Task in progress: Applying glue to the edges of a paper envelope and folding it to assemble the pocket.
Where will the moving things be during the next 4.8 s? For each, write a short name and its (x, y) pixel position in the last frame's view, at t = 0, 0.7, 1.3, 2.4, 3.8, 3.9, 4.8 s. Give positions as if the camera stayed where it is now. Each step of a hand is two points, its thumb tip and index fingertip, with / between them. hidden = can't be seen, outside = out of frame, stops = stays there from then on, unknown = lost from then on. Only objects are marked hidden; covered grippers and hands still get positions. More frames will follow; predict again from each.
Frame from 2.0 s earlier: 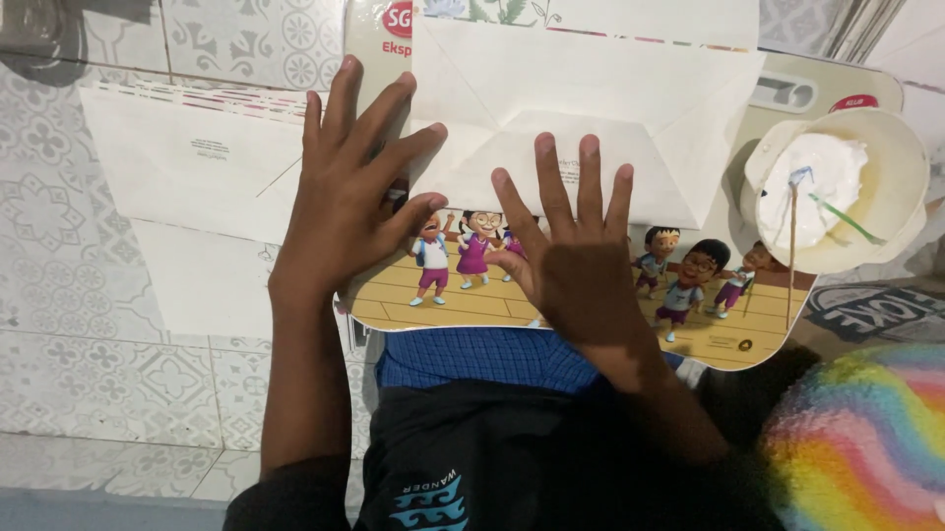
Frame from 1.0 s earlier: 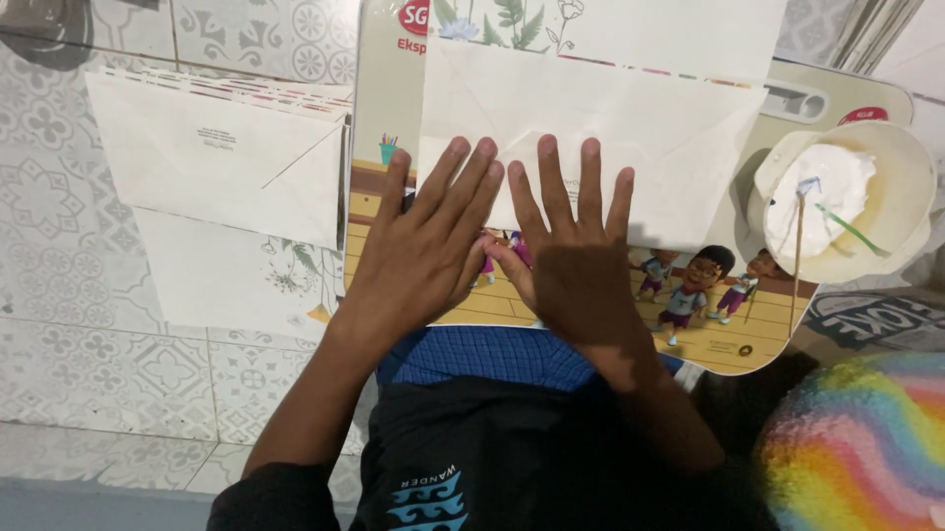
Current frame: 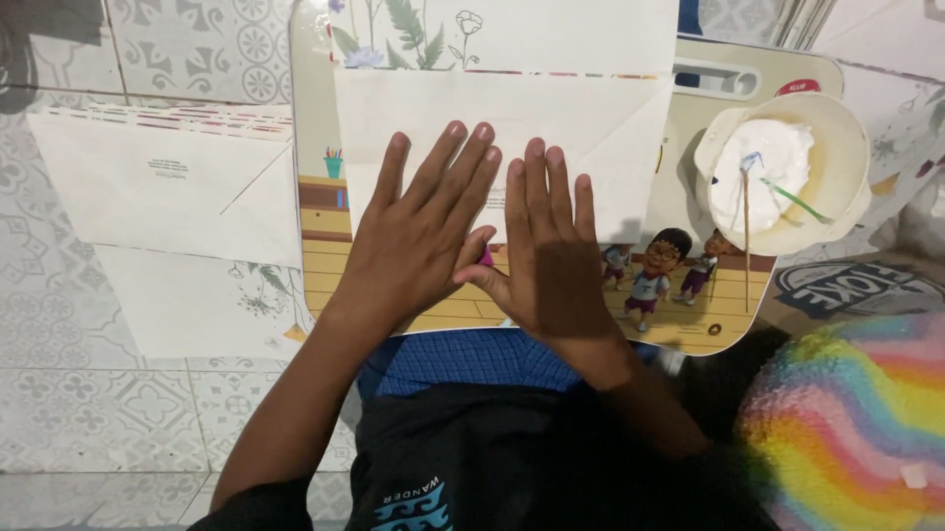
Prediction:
white floral paper bag: (505, 75) (505, 72) (506, 72) (514, 61) (514, 68) (514, 65) (528, 86)
left hand: (495, 228)/(492, 149) (518, 230)/(520, 149) (521, 222)/(527, 144) (540, 225)/(537, 134) (537, 227)/(538, 134) (538, 227)/(538, 136) (509, 224)/(513, 148)
right hand: (451, 266)/(513, 167) (477, 269)/(533, 170) (499, 289)/(555, 190) (496, 299)/(559, 201) (526, 315)/(611, 241) (527, 315)/(612, 239) (474, 280)/(527, 173)

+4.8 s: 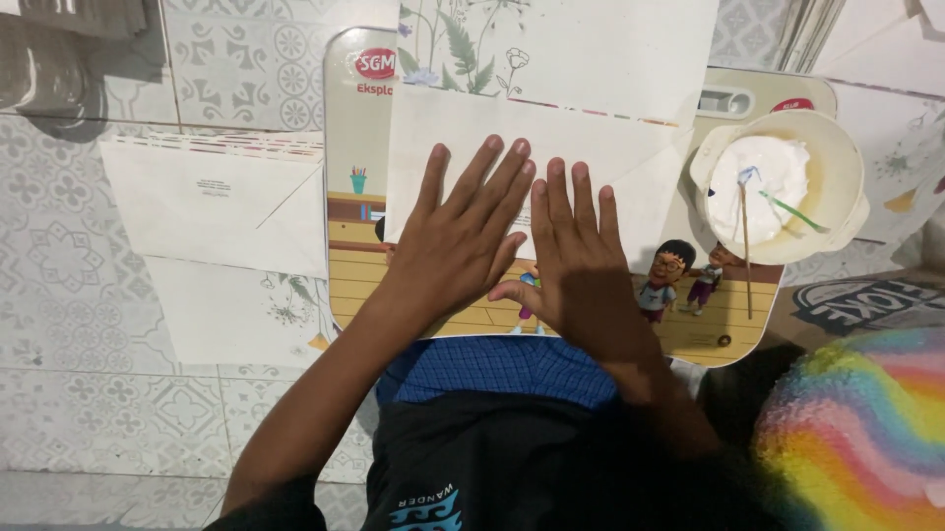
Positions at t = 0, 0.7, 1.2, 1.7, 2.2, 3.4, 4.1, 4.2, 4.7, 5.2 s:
white floral paper bag: (542, 106) (540, 108) (537, 108) (521, 110) (514, 110) (491, 91) (495, 93) (495, 93) (507, 98) (521, 115)
left hand: (522, 236)/(527, 163) (456, 271)/(433, 198) (424, 302)/(390, 230) (507, 256)/(510, 179) (512, 249)/(506, 170) (527, 238)/(559, 179) (544, 241)/(561, 177) (543, 240)/(560, 178) (558, 254)/(573, 184) (518, 247)/(520, 177)
right hand: (488, 289)/(540, 187) (487, 290)/(538, 186) (486, 288)/(535, 189) (484, 294)/(520, 191) (513, 306)/(561, 203) (521, 297)/(564, 201) (551, 316)/(615, 235) (553, 316)/(622, 241) (546, 298)/(607, 222) (522, 297)/(573, 202)

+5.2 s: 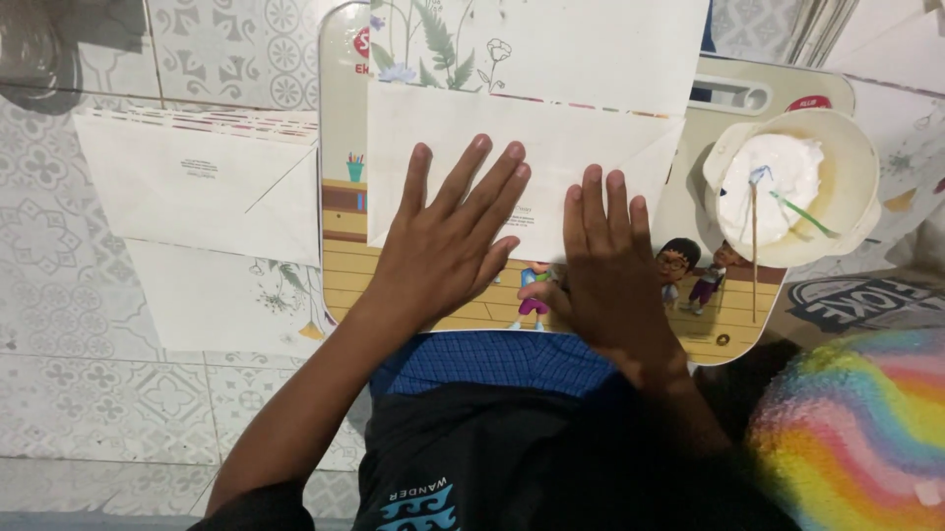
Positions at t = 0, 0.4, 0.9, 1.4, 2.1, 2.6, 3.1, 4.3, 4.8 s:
white floral paper bag: (526, 100) (538, 106) (544, 107) (545, 104) (506, 107) (497, 101) (501, 99) (489, 82) (490, 83)
left hand: (519, 237)/(523, 165) (534, 247)/(534, 170) (454, 271)/(434, 196) (420, 296)/(390, 218) (512, 239)/(499, 150) (507, 235)/(528, 170) (512, 232)/(498, 145) (531, 219)/(546, 147) (533, 221)/(532, 139)
right hand: (522, 289)/(576, 193) (500, 280)/(552, 180) (499, 276)/(554, 180) (494, 273)/(552, 176) (496, 284)/(544, 186) (500, 292)/(557, 197) (527, 308)/(582, 220) (531, 304)/(583, 223) (557, 320)/(613, 256)

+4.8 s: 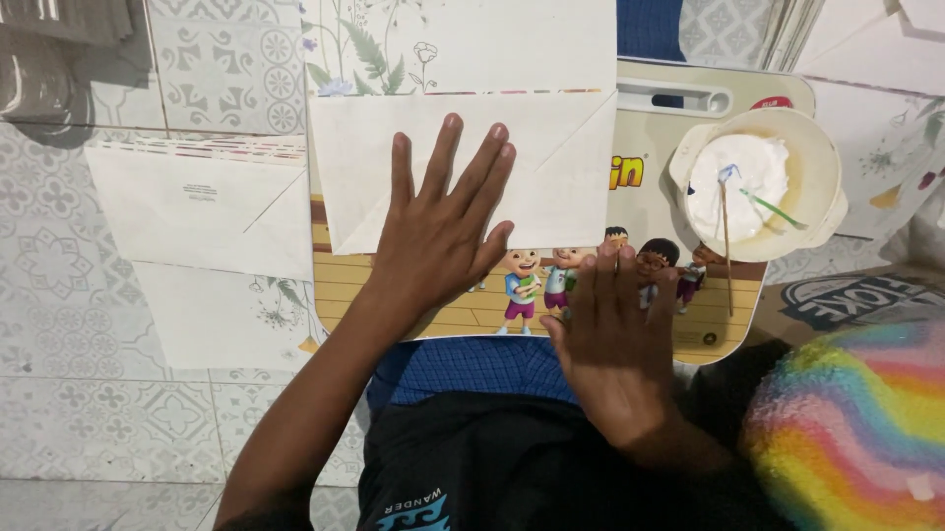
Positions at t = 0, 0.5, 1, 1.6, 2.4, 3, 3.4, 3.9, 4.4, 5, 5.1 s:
white floral paper bag: (462, 94) (448, 121) (416, 168) (434, 185) (457, 211) (456, 218) (465, 225) stops
left hand: (511, 224)/(505, 145) (435, 278)/(444, 228) (376, 289)/(379, 239) (308, 216)/(269, 173) (316, 181)/(247, 128) (473, 198)/(432, 118) (491, 239)/(465, 151) (443, 193)/(387, 114) (437, 195)/(376, 127) (477, 156)/(461, 78) (478, 157)/(462, 77)
right hand: (541, 319)/(590, 254) (506, 316)/(526, 255) (505, 282)/(522, 226) (499, 326)/(495, 280) (518, 346)/(519, 292) (537, 254)/(540, 195) (468, 261)/(498, 168) (477, 236)/(510, 127) (482, 224)/(529, 115) (495, 189)/(561, 89) (497, 182)/(566, 86)

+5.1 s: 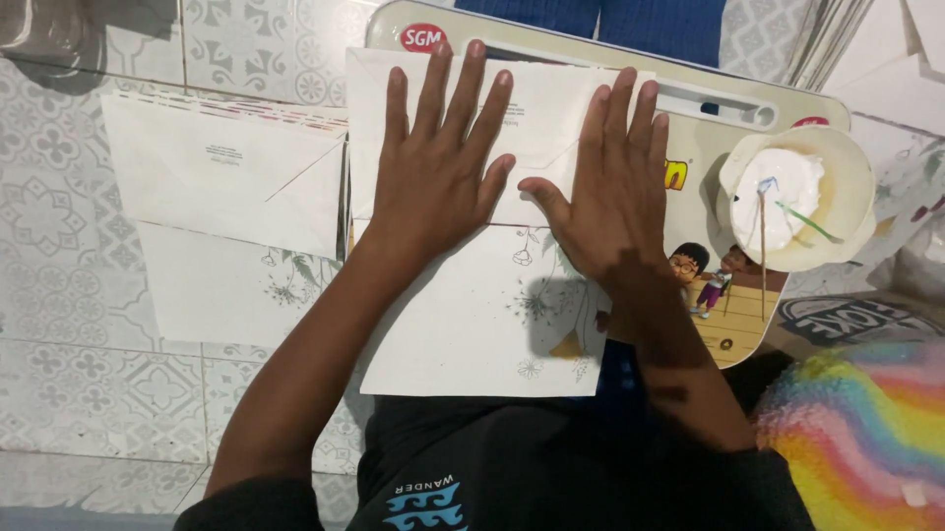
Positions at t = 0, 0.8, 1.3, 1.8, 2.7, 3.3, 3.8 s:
left hand: (509, 155)/(504, 74) (457, 117)/(429, 41) (429, 111)/(393, 40) (462, 146)/(404, 46) (456, 150)/(453, 78) (491, 241)/(479, 161) (489, 229)/(451, 136)
right hand: (524, 182)/(602, 94) (493, 231)/(552, 150) (525, 237)/(594, 168) (500, 233)/(563, 158) (485, 246)/(524, 163) stops

